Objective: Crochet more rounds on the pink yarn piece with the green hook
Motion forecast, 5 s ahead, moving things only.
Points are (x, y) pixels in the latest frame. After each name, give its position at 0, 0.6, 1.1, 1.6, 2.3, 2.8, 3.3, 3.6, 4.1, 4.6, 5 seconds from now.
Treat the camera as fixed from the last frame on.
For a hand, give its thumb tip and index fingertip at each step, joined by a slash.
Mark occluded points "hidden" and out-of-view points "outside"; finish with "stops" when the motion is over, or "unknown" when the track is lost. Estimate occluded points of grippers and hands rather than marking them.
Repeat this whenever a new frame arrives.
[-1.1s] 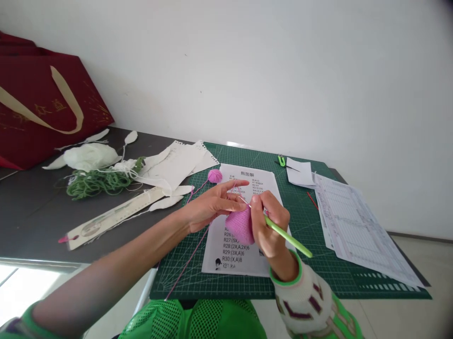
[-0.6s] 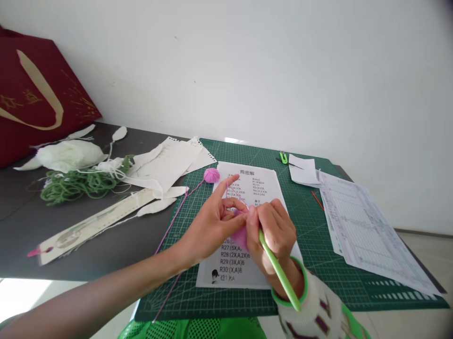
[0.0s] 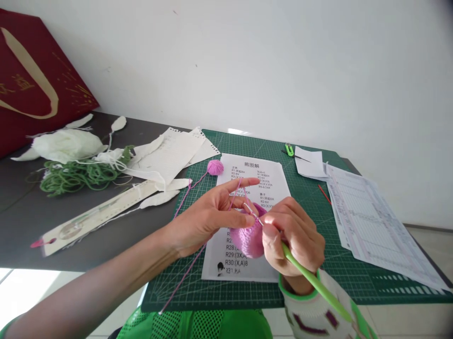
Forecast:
pink crocheted piece: (248, 235) (253, 245) (251, 246) (255, 247) (255, 242) (261, 225) (279, 222) (293, 244) outside hidden hidden
green-handled crochet hook: (297, 266) (324, 260) (336, 249) (318, 225) (304, 258) (312, 233) (333, 231) (352, 279) hidden hidden hidden
left hand: (264, 221)/(261, 182) (263, 227)/(265, 187) (263, 226)/(266, 189) (265, 229)/(271, 191) (268, 229)/(270, 187) (269, 209)/(262, 172) (263, 192)/(269, 188) (289, 232)/(294, 220) (328, 336)/(284, 212) unknown
right hand: (265, 222)/(261, 233) (278, 215)/(289, 250) (286, 214)/(296, 244) (292, 203)/(296, 242) (277, 221)/(267, 222) (272, 213)/(266, 204) (283, 204)/(281, 186) (292, 232)/(295, 204) (390, 311)/(350, 320) unknown

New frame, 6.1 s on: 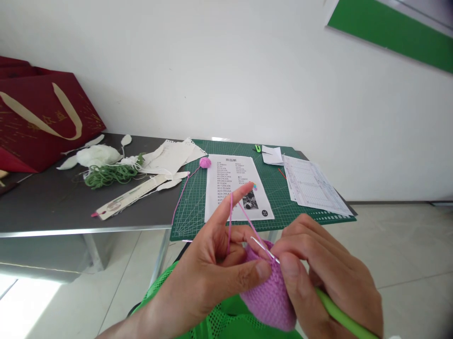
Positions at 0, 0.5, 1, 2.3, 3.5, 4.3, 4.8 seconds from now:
pink crocheted piece: (269, 290) (265, 309) (263, 305) (251, 290) (267, 307) (273, 319) (261, 270)
green-handled crochet hook: (322, 298) (330, 321) (317, 321) hidden (313, 324) (304, 315) (299, 309)
left hand: (271, 267)/(250, 185) (273, 282)/(256, 192) (271, 273)/(246, 192) (268, 274)/(250, 205) (274, 277)/(251, 211) (286, 297)/(270, 224) (281, 266)/(236, 207)
right hand: (280, 250)/(275, 269) (287, 268)/(278, 289) (285, 263)/(275, 285) (277, 287)/(283, 308) (313, 291)/(305, 325) unknown

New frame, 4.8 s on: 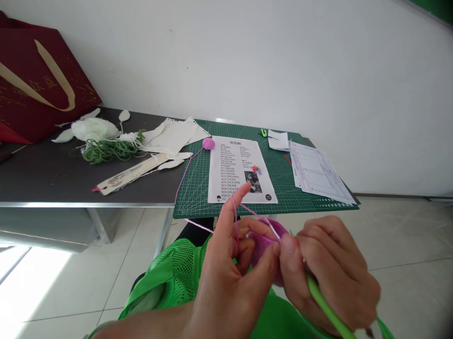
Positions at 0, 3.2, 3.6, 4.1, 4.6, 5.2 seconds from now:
pink crocheted piece: (269, 249) (281, 243) (273, 267) (280, 286) (283, 300) (283, 312)
green-handled crochet hook: (313, 287) (339, 279) (346, 280) (342, 292) (343, 310) (347, 325)
left hand: (292, 245)/(242, 187) (264, 232)/(285, 232) (269, 237)/(257, 185) (290, 281)/(251, 180) (290, 269)/(258, 187) (293, 285)/(265, 195)
right hand: (282, 233)/(287, 271) (332, 249)/(299, 238) (306, 236)/(287, 257) (300, 246)/(290, 267) (297, 253)/(289, 278) (307, 285)/(293, 283)

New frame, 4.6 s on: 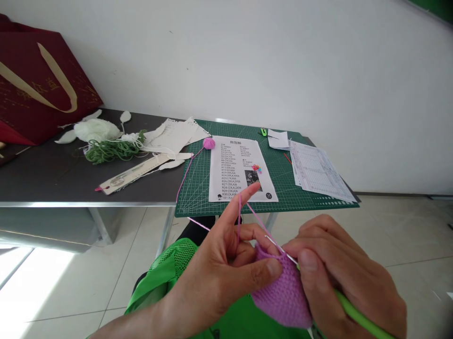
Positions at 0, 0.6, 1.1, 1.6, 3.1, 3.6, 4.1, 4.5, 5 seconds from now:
pink crocheted piece: (282, 291) (283, 301) (284, 317) (269, 281) (284, 288) (282, 283) (266, 244) (277, 271) (277, 280)
green-handled crochet hook: (340, 298) (344, 311) (357, 331) outside (338, 305) (337, 287) (305, 278) (322, 289) (326, 291)
left hand: (289, 261)/(258, 183) (292, 275)/(265, 191) (301, 303)/(284, 209) (278, 264)/(263, 195) (291, 279)/(283, 206) (287, 261)/(274, 201) (275, 233)/(244, 192) (287, 252)/(272, 204) (285, 257)/(276, 208)
right hand: (296, 246)/(289, 270) (306, 275)/(293, 274) outside/(295, 315) (295, 275)/(295, 293) (351, 297)/(312, 303) (293, 244)/(291, 275) (277, 235)/(280, 259) (299, 263)/(295, 276) (310, 268)/(316, 295)

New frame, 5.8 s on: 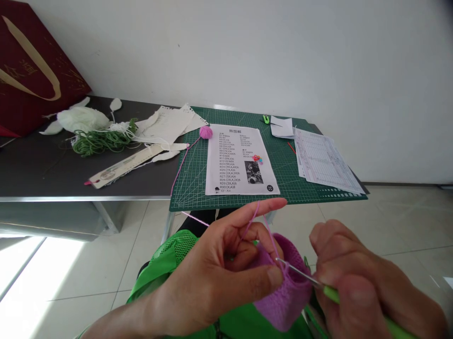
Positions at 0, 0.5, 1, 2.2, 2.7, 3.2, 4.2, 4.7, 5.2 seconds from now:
pink crocheted piece: (282, 284) (277, 273) (273, 272) (278, 293) (275, 297) (278, 312) (285, 314) (294, 322) (294, 321)
green-handled crochet hook: (350, 304) (331, 294) (322, 302) (345, 307) (347, 309) (357, 328) (360, 338) outside outside
left hand: (292, 282)/(290, 203) (289, 261)/(285, 191) (286, 260)/(270, 172) (289, 286)/(282, 189) (290, 288)/(284, 196) (295, 301)/(293, 208) (303, 292)/(292, 206) (307, 312)/(295, 206) (299, 303)/(296, 203)
right hand: (340, 270)/(324, 303) (303, 277)/(286, 253) (291, 266)/(277, 260) (304, 255)/(299, 282) (301, 261)/(294, 282) (330, 303)/(311, 314) unknown

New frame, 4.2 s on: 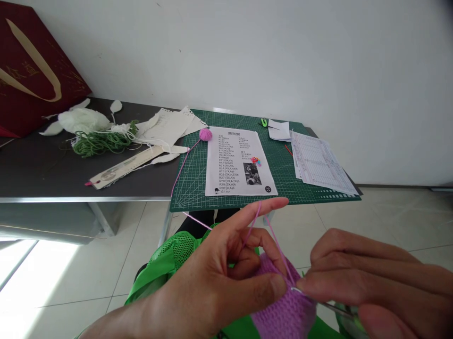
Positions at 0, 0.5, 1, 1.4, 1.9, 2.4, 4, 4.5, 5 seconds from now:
pink crocheted piece: (284, 302) (292, 308) (292, 306) (293, 311) (287, 307) (275, 277) (275, 284) (281, 286) (274, 278)
green-handled crochet hook: (350, 317) (351, 321) (352, 323) (352, 325) (357, 332) (360, 338) (349, 313) (337, 301) (333, 298)
left hand: (300, 281)/(289, 204) (303, 298)/(293, 203) (297, 291)/(293, 200) (301, 301)/(297, 209) (303, 297)/(297, 206) (285, 258)/(275, 193) (288, 253)/(269, 204) (291, 269)/(281, 212) (292, 253)/(267, 197)

